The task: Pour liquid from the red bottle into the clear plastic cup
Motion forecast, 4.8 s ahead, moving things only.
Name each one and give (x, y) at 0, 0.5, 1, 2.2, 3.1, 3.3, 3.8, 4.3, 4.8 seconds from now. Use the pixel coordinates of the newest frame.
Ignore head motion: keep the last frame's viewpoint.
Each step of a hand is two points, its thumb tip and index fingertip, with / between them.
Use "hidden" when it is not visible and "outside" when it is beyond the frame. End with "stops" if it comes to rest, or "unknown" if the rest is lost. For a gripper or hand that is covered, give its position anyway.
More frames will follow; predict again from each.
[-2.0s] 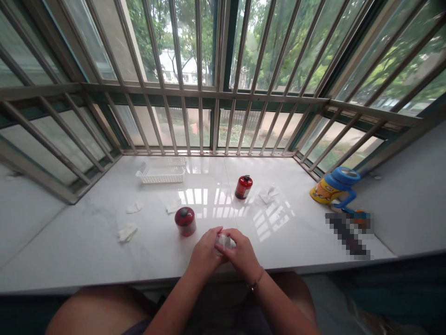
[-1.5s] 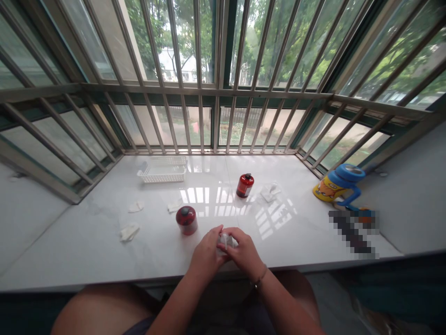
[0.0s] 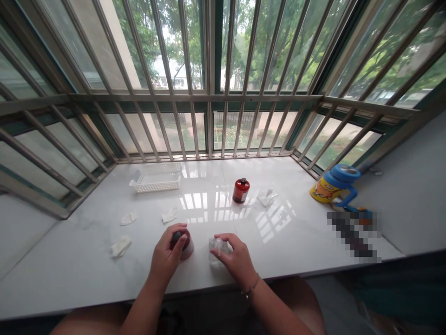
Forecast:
right hand: (213, 250)/(218, 242) (215, 250)/(214, 241) (215, 252)/(220, 238) (222, 252)/(222, 234) (212, 258)/(217, 240) stops

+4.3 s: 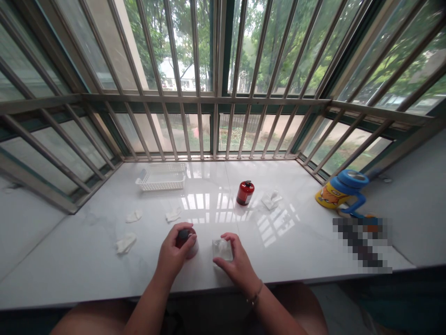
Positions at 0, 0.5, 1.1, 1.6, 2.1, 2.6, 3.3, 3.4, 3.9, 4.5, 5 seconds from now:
white pump top: (222, 246) (222, 245) (222, 245) (223, 246) (223, 244) (226, 243) (225, 244) (226, 242) (243, 235) (267, 221) (263, 209)
right hand: (216, 258)/(223, 241) (216, 259)/(221, 241) (216, 259)/(220, 241) (216, 258)/(217, 242) (219, 251)/(222, 243) (225, 249)/(225, 238) (221, 250)/(223, 239) (222, 249)/(223, 238) (238, 241)/(238, 231) (264, 221)/(268, 219) (260, 210)/(263, 207)

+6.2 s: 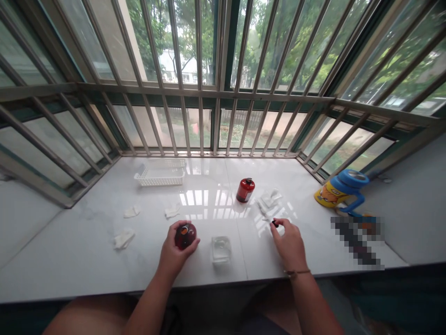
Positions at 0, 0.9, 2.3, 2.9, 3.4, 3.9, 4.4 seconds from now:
dark red round bottle: (185, 237) (187, 239) (203, 247) (204, 255) (209, 259) (215, 261) (218, 261)
clear square plastic container: (221, 250) (223, 248) (241, 253) (243, 255) (241, 256) (242, 257) (245, 259)
small black bottle cap: (275, 223) (286, 227) stops
left hand: (197, 238)/(186, 224) (199, 242)/(187, 228) (204, 260)/(197, 230) (216, 268)/(203, 241) (216, 272)/(213, 242) (220, 275)/(218, 245) (221, 276)/(223, 247)
right hand: (272, 225)/(275, 224) (221, 263)/(224, 232) (235, 269)/(242, 241) (237, 272)/(244, 242) (237, 272)/(240, 242) (238, 272)/(239, 241) (241, 274)/(240, 242)

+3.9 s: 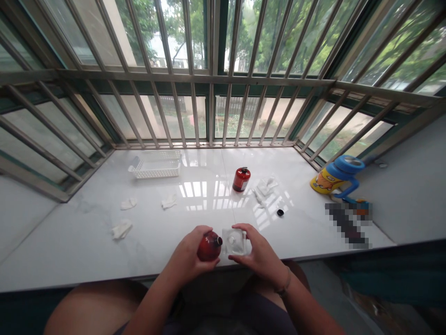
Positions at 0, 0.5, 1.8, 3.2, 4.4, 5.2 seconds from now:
clear square plastic container: (234, 242) (237, 243) (233, 239) (229, 236) stops
right hand: (232, 257)/(233, 228) (235, 257)/(234, 228) (236, 255)/(226, 226) (234, 250)/(219, 224) stops

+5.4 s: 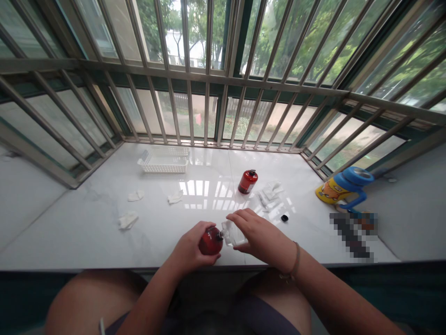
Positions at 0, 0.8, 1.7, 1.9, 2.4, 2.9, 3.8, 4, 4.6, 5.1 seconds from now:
right hand: (238, 247)/(226, 220) (238, 245)/(226, 220) (241, 240)/(226, 219) (241, 240)/(226, 220) (241, 239)/(226, 220) (242, 237)/(226, 219) (242, 233)/(224, 216) (240, 233)/(224, 215) (239, 230)/(223, 215) (236, 225)/(223, 214)

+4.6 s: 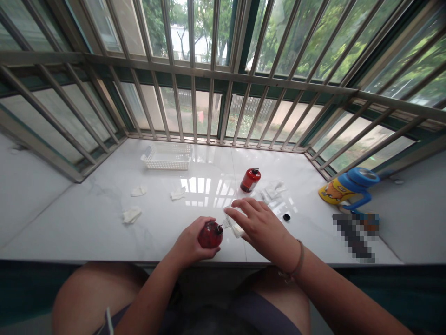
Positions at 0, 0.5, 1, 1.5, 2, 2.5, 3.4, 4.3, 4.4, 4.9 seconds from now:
clear square plastic container: (236, 223) (236, 223) (235, 222) (235, 222) (234, 220) (233, 219) (229, 215) (225, 213) stops
right hand: (241, 227)/(226, 212) (239, 223)/(226, 211) (239, 222)/(226, 212) (239, 219)/(225, 211) (239, 218)/(225, 211) (240, 218)/(224, 212) (233, 220)/(220, 214) (228, 222)/(216, 216) stops

